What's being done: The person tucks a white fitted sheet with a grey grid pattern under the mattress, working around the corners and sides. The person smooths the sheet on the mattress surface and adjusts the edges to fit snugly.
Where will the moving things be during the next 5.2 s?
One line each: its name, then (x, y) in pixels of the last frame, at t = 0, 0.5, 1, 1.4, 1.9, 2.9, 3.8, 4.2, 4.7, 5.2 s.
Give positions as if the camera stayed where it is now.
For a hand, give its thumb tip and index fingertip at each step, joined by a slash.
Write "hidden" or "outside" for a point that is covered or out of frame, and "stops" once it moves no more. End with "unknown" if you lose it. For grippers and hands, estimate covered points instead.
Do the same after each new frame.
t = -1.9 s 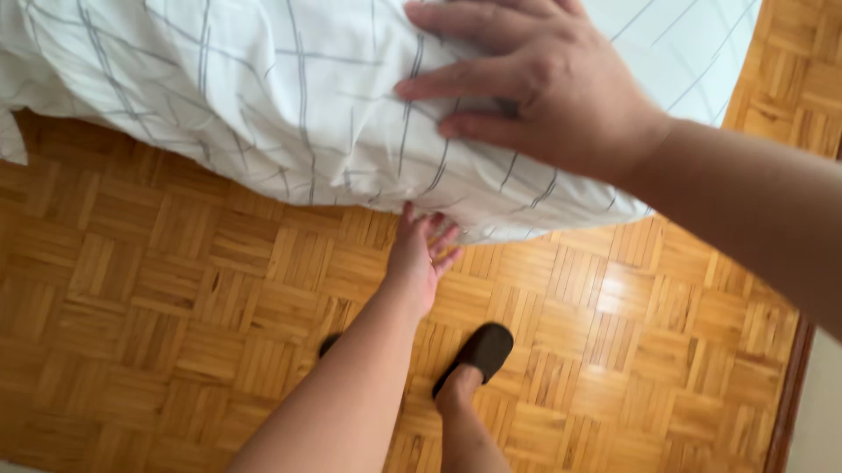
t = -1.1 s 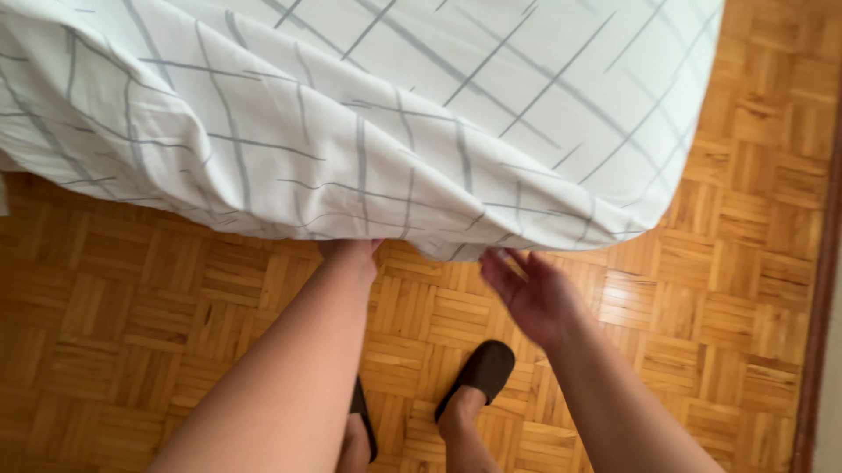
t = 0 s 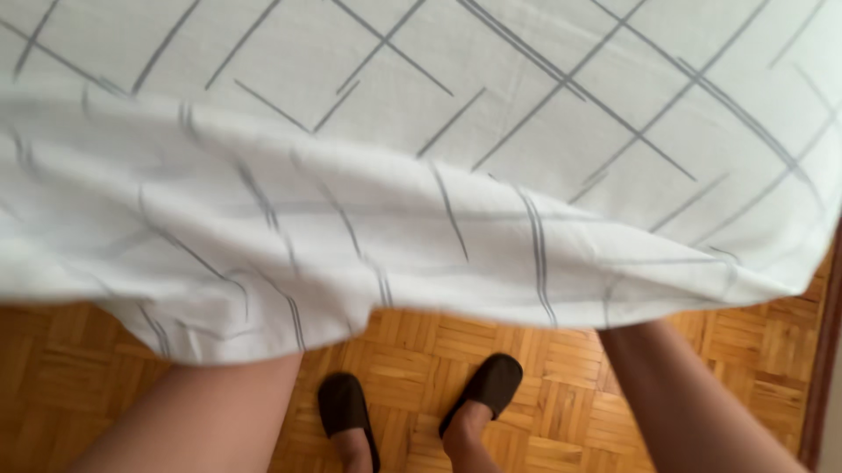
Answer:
white sheet with grey grid pattern: (421, 164) (409, 174) (392, 156) (381, 175) (373, 235) (355, 237) (360, 262) (348, 280) (350, 281) (357, 248)
left hand: (306, 189)/(328, 195) (281, 193)/(307, 197) (235, 200)/(268, 203) (213, 264)/(263, 259) (340, 356)/(347, 388) (375, 285)/(347, 276) (296, 320)/(307, 311) (305, 344)/(344, 328) (342, 390)/(358, 376) (360, 362)/(361, 384)
right hand: (606, 197)/(578, 189) (650, 171)/(621, 161) (661, 161)/(631, 151) (551, 307)/(523, 303) (483, 312)/(490, 295) (489, 288)/(480, 275) (500, 316)/(478, 315) (393, 329)/(367, 331) (409, 326)/(400, 327) (437, 307)/(433, 316)

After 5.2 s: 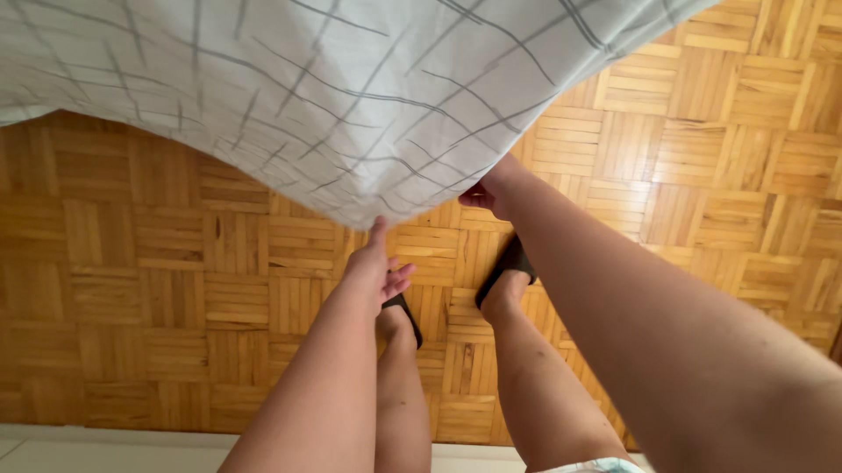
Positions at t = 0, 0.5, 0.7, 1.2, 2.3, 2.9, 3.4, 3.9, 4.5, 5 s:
white sheet with grey grid pattern: (349, 85) (339, 31) (336, 28) (335, 44) outside outside outside outside outside outside
left hand: (379, 223)/(384, 248) (569, 47)/(541, 56) (511, 36)/(487, 48) (489, 14)/(484, 31) (381, 30)/(400, 44) (372, 7)/(399, 26) (406, 4)/(396, 1) (371, 5)/(388, 15) (369, 3)/(389, 13) outside
right hand: (456, 145)/(452, 162) (616, 44)/(615, 43) (631, 46)/(636, 72) (583, 72)/(581, 71) (576, 73)/(574, 69) (629, 50)/(602, 79) (628, 65)/(618, 72) (637, 6)/(613, 43) (612, 22)/(598, 42) (630, 10)/(584, 12)

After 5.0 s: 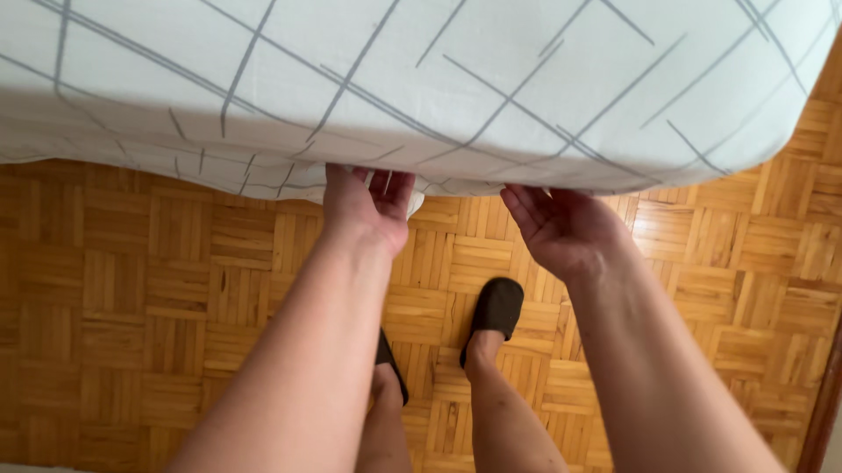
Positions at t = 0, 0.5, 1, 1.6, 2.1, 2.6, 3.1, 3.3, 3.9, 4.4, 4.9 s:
white sheet with grey grid pattern: (408, 92) (413, 72) (410, 61) (421, 47) (414, 80) (416, 97) (424, 77) (407, 72) (413, 34) outside outside
left hand: (337, 144)/(375, 151) (336, 144)/(381, 151) (317, 105)/(356, 99) (340, 107)/(356, 118) (362, 161)/(378, 183) (349, 160)/(383, 145) (310, 133)/(358, 117) (293, 150)/(332, 143) (203, 138)/(254, 96) (184, 194)/(179, 178) (203, 218)/(181, 174)
right hand: (569, 179)/(536, 172) (604, 138)/(555, 144) (612, 117)/(574, 130) (656, 78)/(614, 79) (480, 189)/(460, 187) (461, 175)/(442, 162) (430, 171)/(416, 161) (417, 183)/(398, 166) (351, 158)/(334, 135) (278, 205)/(253, 162) (212, 188)/(255, 130)

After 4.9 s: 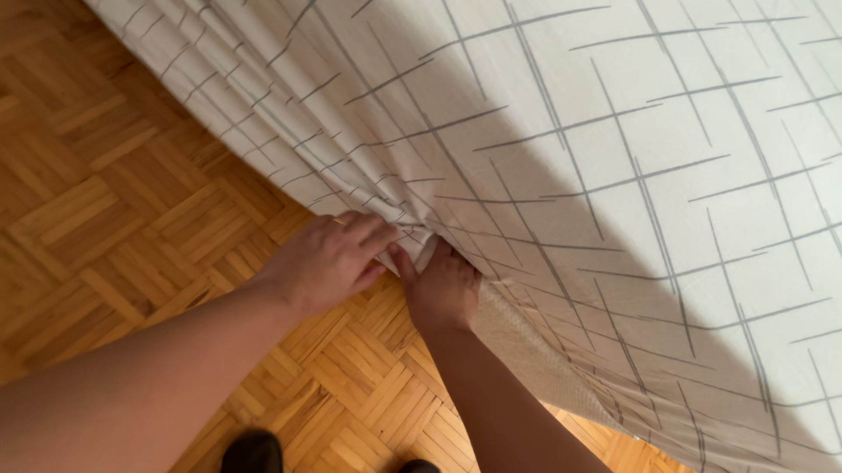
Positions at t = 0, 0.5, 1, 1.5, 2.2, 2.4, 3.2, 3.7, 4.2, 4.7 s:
white sheet with grey grid pattern: (566, 177) (565, 175) (543, 165) (575, 124) (414, 86) (388, 62) (418, 117) (413, 122) (398, 93) (385, 80)
left hand: (381, 270)/(390, 226) (381, 244)/(373, 211) (351, 178)/(358, 201) (338, 180)/(343, 189) (314, 127)/(310, 137) (302, 106)/(292, 124) (288, 162)/(313, 101) (306, 102)/(313, 106) (209, 18)/(258, 59) (253, 17)/(288, 51)
right hand: (392, 249)/(447, 233) (441, 307)/(436, 261) (473, 273)/(463, 273) (473, 252)/(454, 236) (445, 234)/(428, 222) (420, 220)/(409, 209) (350, 206)/(402, 194) (330, 163)/(394, 184) (282, 141)/(332, 117) (274, 105)/(323, 124)

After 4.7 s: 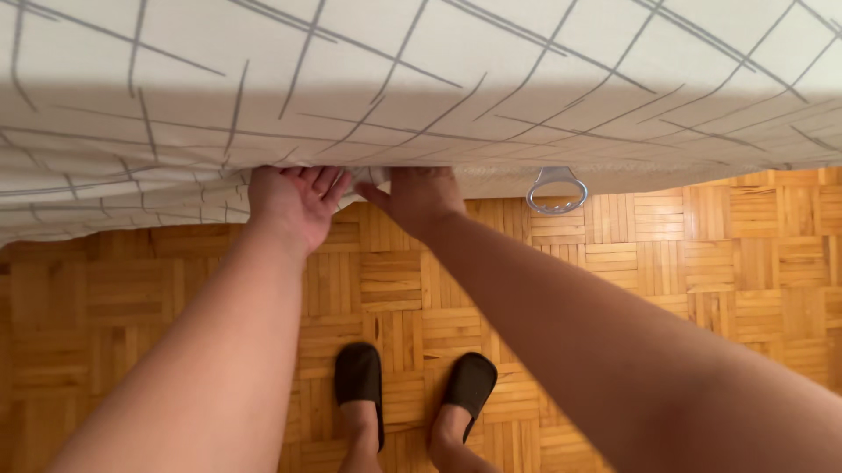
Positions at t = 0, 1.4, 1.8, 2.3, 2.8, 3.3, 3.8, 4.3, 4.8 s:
white sheet with grey grid pattern: (408, 92) (369, 120) (369, 110) (351, 110) (340, 92) (242, 39) (235, 38) outside outside
left hand: (271, 151)/(313, 146) (200, 161)/(263, 154) (153, 186)/(191, 185) (128, 174)/(151, 185) (118, 207)/(135, 206) outside outside outside unknown
right hand: (358, 199)/(388, 172) (337, 227)/(372, 171) (318, 249)/(301, 195) (249, 252)/(253, 180) (220, 261)/(251, 199) outside/(53, 188) outside outside unknown

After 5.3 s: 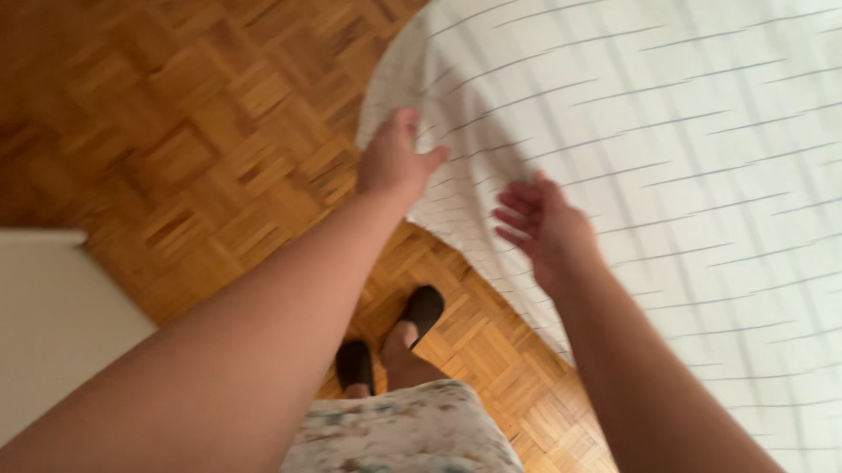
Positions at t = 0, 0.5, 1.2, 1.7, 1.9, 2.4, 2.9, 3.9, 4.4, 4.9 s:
white sheet with grey grid pattern: (631, 184) (632, 192) (577, 199) (564, 167) (544, 144) (566, 126) (611, 165) (619, 141) (613, 137) (590, 108)
left hand: (447, 149)/(415, 114) (424, 88)/(415, 82) (424, 96)/(412, 86) (434, 121)/(420, 124) (437, 133)/(428, 132) (442, 129)/(436, 123) (481, 206)/(476, 210) (488, 204)/(486, 214) (478, 216)/(487, 209) (411, 111)/(411, 99)
right hand: (540, 177)/(506, 189) (536, 155)/(495, 170) (520, 136)/(483, 153) (527, 149)/(486, 161) (522, 151)/(487, 159) (513, 145)/(498, 144) (581, 302)/(571, 287) (550, 284)/(535, 288) (515, 239)/(537, 253) (514, 236)/(518, 243)

